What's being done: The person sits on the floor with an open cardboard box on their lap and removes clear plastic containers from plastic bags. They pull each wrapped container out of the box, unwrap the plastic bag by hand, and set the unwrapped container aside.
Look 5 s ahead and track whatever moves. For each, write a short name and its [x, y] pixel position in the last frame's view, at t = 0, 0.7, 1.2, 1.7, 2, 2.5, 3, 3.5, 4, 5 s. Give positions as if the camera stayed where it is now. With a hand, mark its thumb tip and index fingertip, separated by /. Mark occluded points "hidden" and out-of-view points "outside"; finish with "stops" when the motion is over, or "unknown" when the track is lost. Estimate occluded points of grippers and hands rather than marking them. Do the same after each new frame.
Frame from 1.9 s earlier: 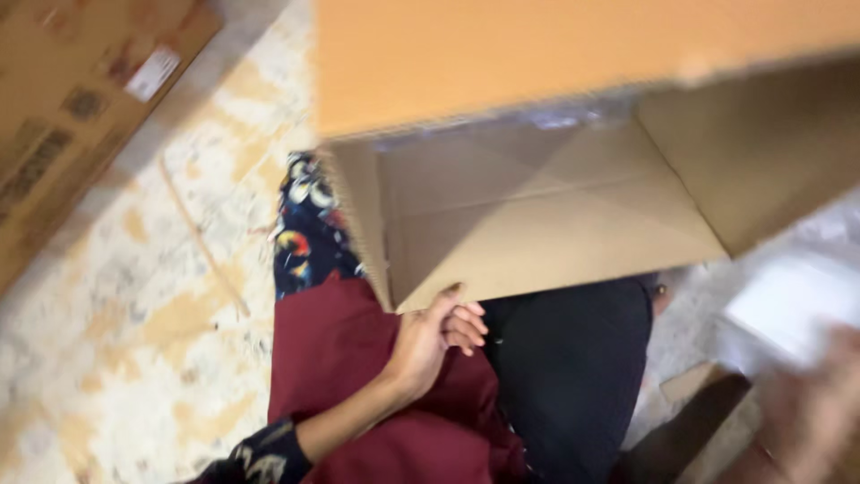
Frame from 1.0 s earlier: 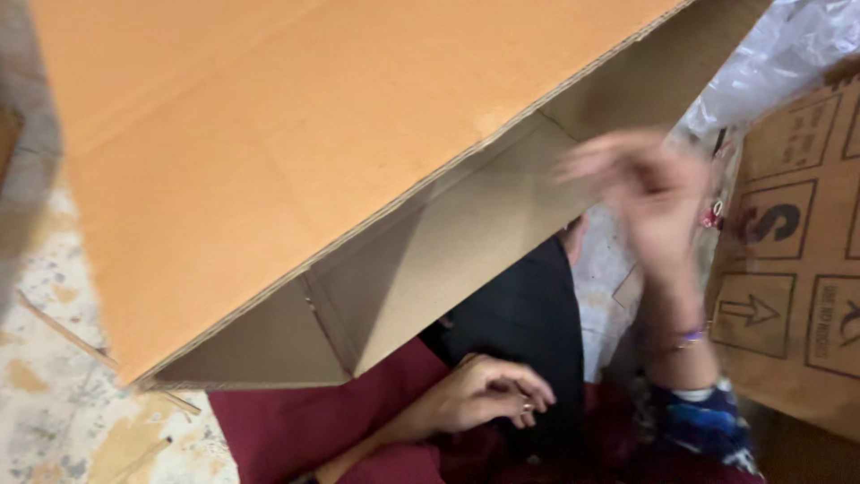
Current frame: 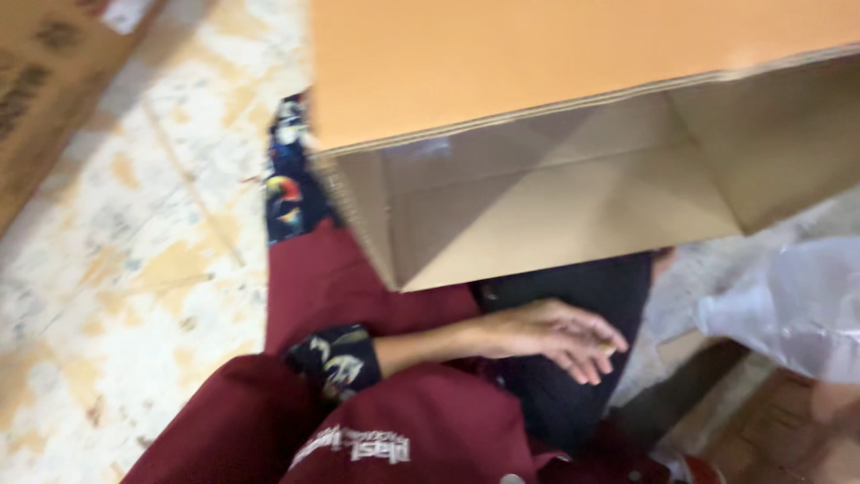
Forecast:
plastic container wrapped in a clear bag: hidden hidden hidden hidden hidden hidden hidden [773, 189] [516, 79] hidden
left hand: [600, 344]/[622, 346] [506, 257]/[528, 268] [503, 267]/[515, 276] [528, 262]/[546, 267] [529, 265]/[541, 275] [511, 254]/[530, 248] [512, 286]/[536, 278] [515, 267]/[536, 269] [521, 241]/[542, 255] [716, 336]/[723, 278]
right hand: [803, 273]/[809, 243] [408, 18]/outside [406, 46]/[413, 11] [438, 26]/outside [427, 39]/[440, 18] [402, 19]/outside [825, 176]/[848, 171] [730, 196]/[789, 181] [514, 94]/[606, 26] unknown

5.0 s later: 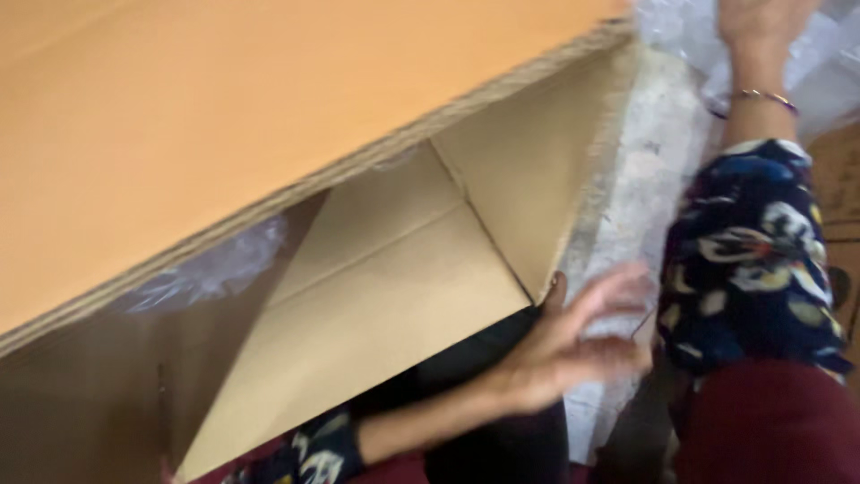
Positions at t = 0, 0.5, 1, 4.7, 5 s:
plastic container wrapped in a clear bag: hidden [614, 267] [644, 318] hidden hidden
crumpled clear plastic bag: hidden hidden hidden outside [155, 454]
left hand: [640, 360]/[631, 272] [629, 243]/[622, 221] [655, 323]/[613, 231] outside [120, 465]/[114, 444]

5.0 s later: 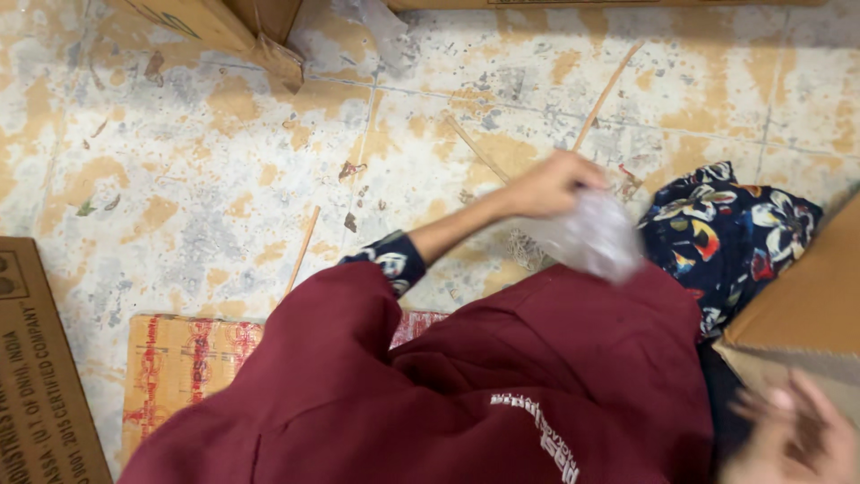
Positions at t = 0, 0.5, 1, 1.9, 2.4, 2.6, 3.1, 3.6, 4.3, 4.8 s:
crumpled clear plastic bag: [591, 235] [721, 383] [691, 358] outside outside outside outside outside outside outside
thin clear plastic bag: [383, 30] [383, 30] [406, 66] [788, 439] outside outside outside outside outside [714, 475]
left hand: [580, 207]/[601, 203] [441, 13]/outside [447, 112]/[447, 117] [630, 451]/[648, 446] outside outside outside outside outside outside/[773, 460]
right hand: [757, 376]/[838, 361] [726, 399]/[749, 382] [708, 374]/[718, 363] outside/[723, 449] outside outside outside outside outside outside

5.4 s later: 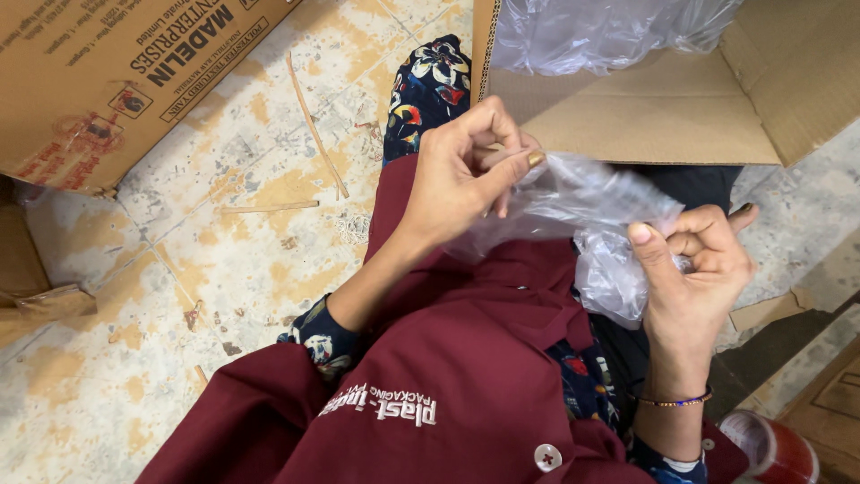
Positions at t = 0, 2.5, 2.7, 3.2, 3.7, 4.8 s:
thin clear plastic bag: [567, 202] outside outside hidden hidden hidden
plastic container wrapped in a clear bag: hidden hidden hidden hidden outside [812, 309]
left hand: [534, 152]/[509, 156] [584, 233]/[586, 241] [600, 235]/[606, 246] [850, 270]/outside [786, 250]/[782, 242] [837, 289]/[832, 271]
right hand: [635, 227]/[656, 244] outside [827, 294]/[828, 285] outside outside unknown

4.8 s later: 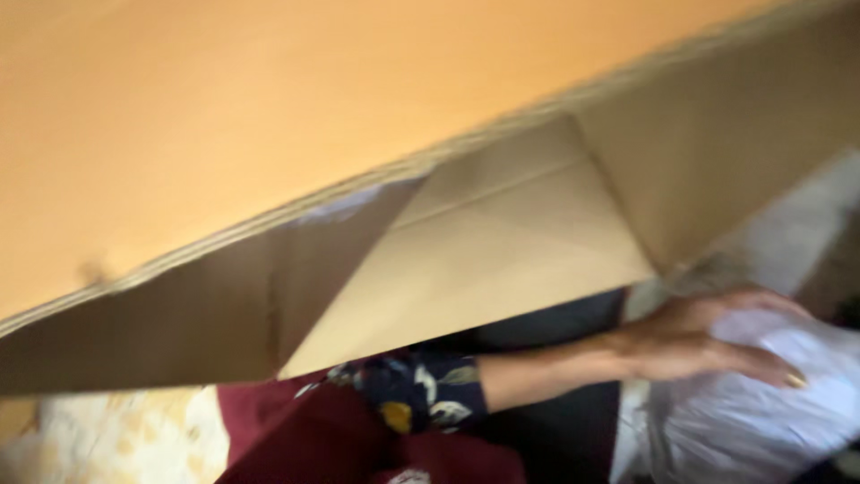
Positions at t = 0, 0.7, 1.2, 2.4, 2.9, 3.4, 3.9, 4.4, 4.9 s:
plastic container wrapped in a clear bag: [766, 397] [598, 423] [392, 324] hidden hidden hidden hidden hidden hidden
plastic container wrapped in a clear bag: hidden hidden hidden hidden hidden outside [823, 229] [841, 335] [848, 336]
left hand: [787, 377]/[793, 323] [644, 351]/[697, 329] [329, 294]/[369, 209] [704, 388]/[726, 338] [761, 348]/[763, 294] [738, 347]/[751, 296] [771, 275]/[745, 246] [801, 371]/[758, 303] [768, 361]/[755, 297]

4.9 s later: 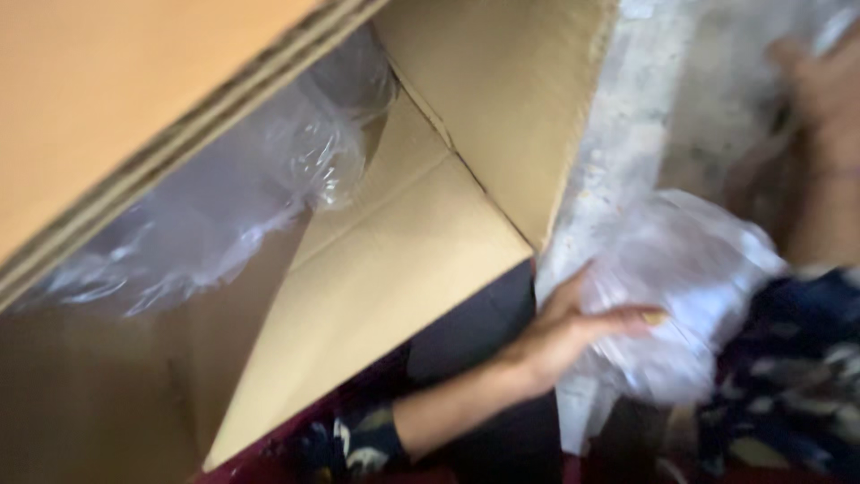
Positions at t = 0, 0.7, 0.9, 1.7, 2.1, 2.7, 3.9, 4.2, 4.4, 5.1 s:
plastic container wrapped in a clear bag: [679, 293] outside outside outside stops
plastic container wrapped in a clear bag: [813, 30] [643, 202] [614, 239] [539, 395] [529, 406] [528, 383] [520, 353] [528, 356] [526, 354] [514, 371]
left hand: [641, 321]/[630, 261] outside/[637, 475] outside/[559, 463] [546, 406]/[504, 281] [536, 404]/[511, 309] [519, 359]/[501, 291] [489, 318]/[486, 262] [491, 326]/[473, 247] [490, 334]/[470, 247] [499, 325]/[511, 255]
right hand: [742, 59]/[814, 1] [614, 221]/[673, 178] [606, 228]/[645, 179] [593, 401]/[575, 341] [583, 416]/[559, 349] [587, 394]/[577, 306] outside/[596, 381] [595, 463]/[601, 368] [595, 447]/[597, 361] outside/[541, 442]

